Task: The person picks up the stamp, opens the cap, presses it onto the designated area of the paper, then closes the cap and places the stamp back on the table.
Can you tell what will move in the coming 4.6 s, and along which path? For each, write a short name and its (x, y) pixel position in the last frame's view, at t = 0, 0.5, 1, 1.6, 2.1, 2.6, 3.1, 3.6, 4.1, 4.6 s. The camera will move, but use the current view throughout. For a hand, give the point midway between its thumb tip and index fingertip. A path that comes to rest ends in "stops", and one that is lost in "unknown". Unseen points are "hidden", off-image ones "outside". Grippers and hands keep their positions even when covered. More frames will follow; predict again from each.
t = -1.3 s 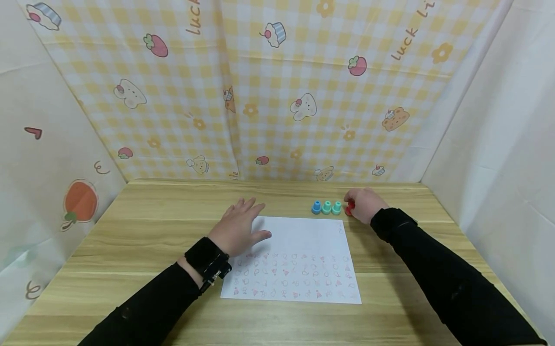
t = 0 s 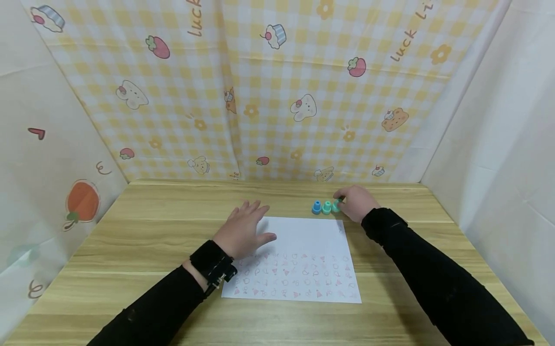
mint green stamp: (336, 207) (339, 201) (319, 215) (303, 228) (297, 232) (295, 234) (295, 235) (295, 236) (295, 236) (300, 230)
mint green stamp cap: hidden hidden (313, 216) (296, 228) (290, 232) (288, 234) (288, 235) (288, 236) (287, 236) (284, 231)
right hand: (335, 202) (335, 199) (319, 214) (302, 232) (292, 235) (289, 237) (288, 237) (288, 238) (288, 238) (296, 233)

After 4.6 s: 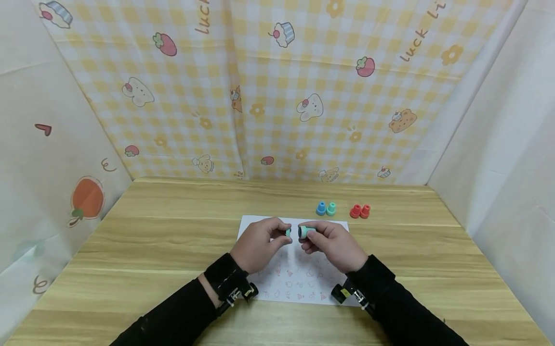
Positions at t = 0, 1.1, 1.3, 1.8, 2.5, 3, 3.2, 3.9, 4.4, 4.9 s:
mint green stamp: (305, 232) (341, 227) (346, 235) (346, 236) stops
right hand: (301, 234) (342, 226) (347, 233) (346, 234) (345, 235) stops

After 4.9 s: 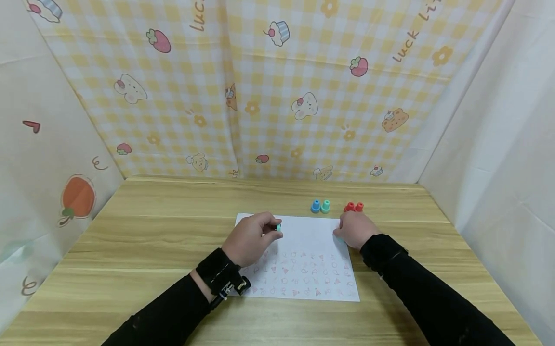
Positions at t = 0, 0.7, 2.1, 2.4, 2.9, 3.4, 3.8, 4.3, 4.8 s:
mint green stamp: (340, 237) (340, 237) (317, 221) (303, 227) (295, 232) (294, 232) (293, 233) stops
mint green stamp cap: (278, 228) (278, 228) (282, 226) (284, 228) (287, 232) (287, 232) (287, 233) (287, 236) (290, 238)
left hand: (279, 232) (279, 233) (282, 230) (284, 232) (288, 235) (289, 236) (289, 237) (289, 240) (293, 242)
right hand: (337, 235) (337, 235) (316, 222) (301, 228) (293, 235) (292, 236) stops

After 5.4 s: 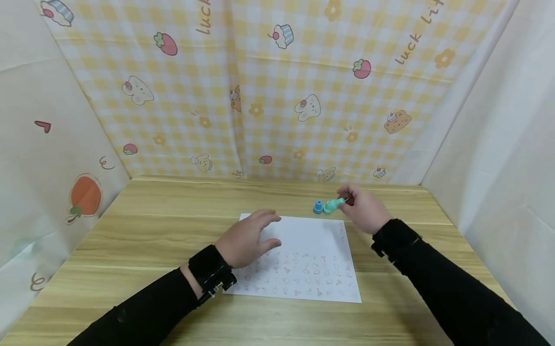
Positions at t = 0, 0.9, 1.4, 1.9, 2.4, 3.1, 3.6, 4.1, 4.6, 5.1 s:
mint green stamp: (327, 210) (327, 210) (327, 210) (327, 210) (327, 210) (327, 207) (328, 206) (331, 201) (317, 206) (300, 217)
mint green stamp cap: hidden hidden hidden hidden hidden hidden hidden hidden (312, 209) (295, 219)
left hand: (277, 232) (266, 226) unknown
right hand: (336, 203) (340, 201) (340, 203) (339, 204) (330, 204) (324, 205) (325, 205) (328, 199) (314, 206) (299, 216)

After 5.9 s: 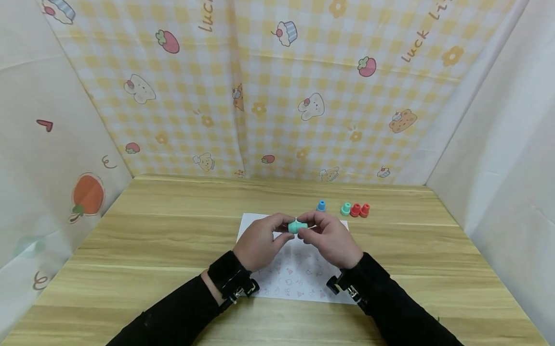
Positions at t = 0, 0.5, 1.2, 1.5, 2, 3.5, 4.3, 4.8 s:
mint green stamp: (297, 227) (298, 230) (297, 231) (297, 231) (297, 232) (300, 231) (318, 226) (343, 227)
right hand: (294, 229) (292, 233) (291, 233) (291, 233) (291, 234) (295, 233) (315, 225) (343, 227)

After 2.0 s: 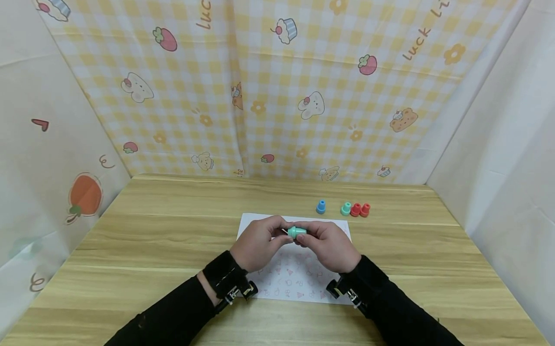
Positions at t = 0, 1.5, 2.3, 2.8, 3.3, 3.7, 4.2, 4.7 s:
mint green stamp: (297, 233) (300, 231) (318, 226) (343, 227) (348, 238) (347, 243) stops
right hand: (291, 235) (295, 233) (315, 226) (344, 227) (347, 238) stops

